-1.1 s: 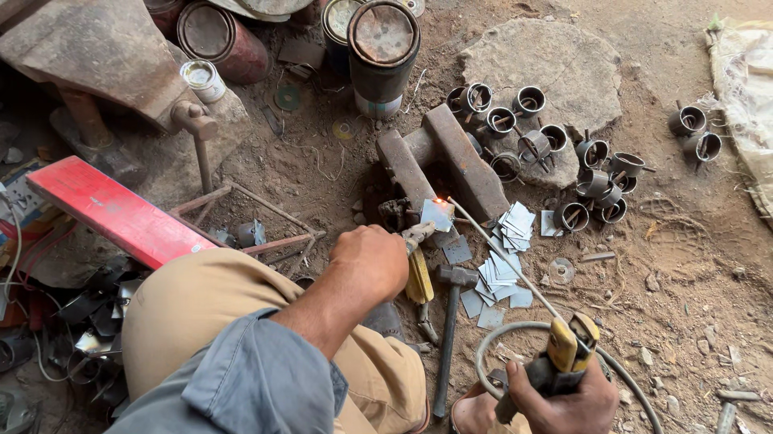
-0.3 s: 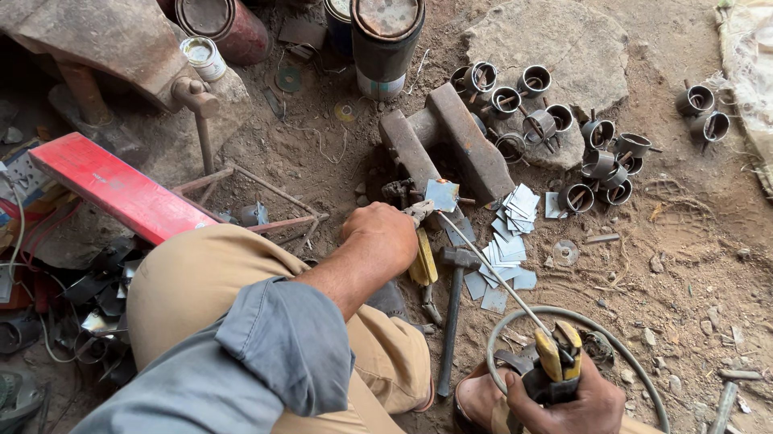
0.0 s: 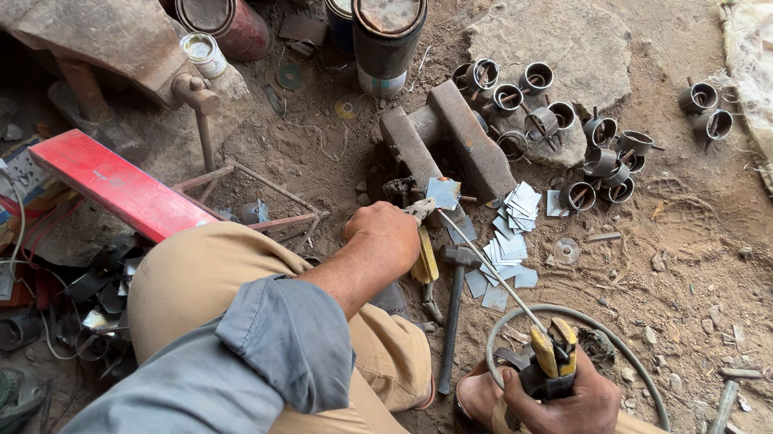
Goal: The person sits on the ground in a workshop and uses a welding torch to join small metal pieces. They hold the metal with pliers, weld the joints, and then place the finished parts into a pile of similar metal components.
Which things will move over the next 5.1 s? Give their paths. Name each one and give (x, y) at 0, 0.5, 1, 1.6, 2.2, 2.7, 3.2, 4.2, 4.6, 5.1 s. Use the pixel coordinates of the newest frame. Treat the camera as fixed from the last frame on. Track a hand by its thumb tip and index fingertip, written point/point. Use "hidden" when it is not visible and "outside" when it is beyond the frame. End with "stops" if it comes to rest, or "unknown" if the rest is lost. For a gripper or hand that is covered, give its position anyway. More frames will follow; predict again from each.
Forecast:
yellow and black welding electrode holder with rod: (552, 360) (552, 367) (546, 369) (545, 365) (557, 366) (547, 362) (567, 362) (549, 358) (550, 359) (573, 358)
right hand: (509, 370)/(537, 341) (510, 380)/(544, 336) (504, 372)/(533, 344) (503, 373)/(531, 348) (512, 368)/(539, 346) (501, 369)/(533, 338) (517, 364)/(548, 345) (505, 368)/(532, 340) (505, 368)/(533, 351) (523, 362)/(550, 350)

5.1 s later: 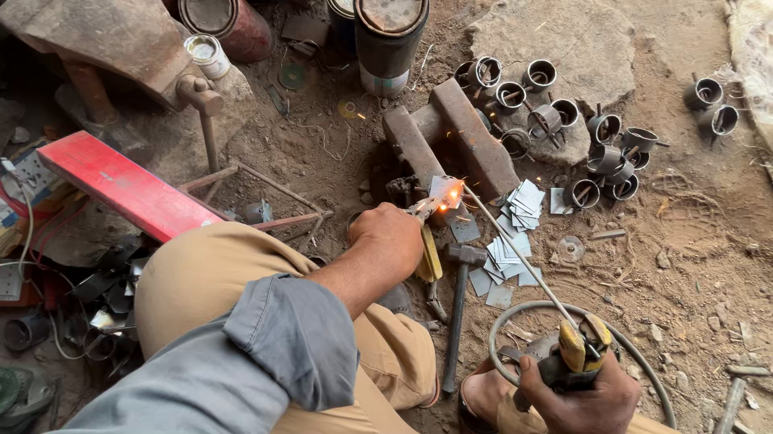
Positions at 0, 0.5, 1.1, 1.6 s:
yellow and black welding electrode holder with rod: (579, 356) (565, 353) (559, 352) (594, 356)
right hand: (528, 359)/(555, 347) (518, 364)/(546, 339) (514, 362)/(539, 343) (538, 355)/(569, 344)

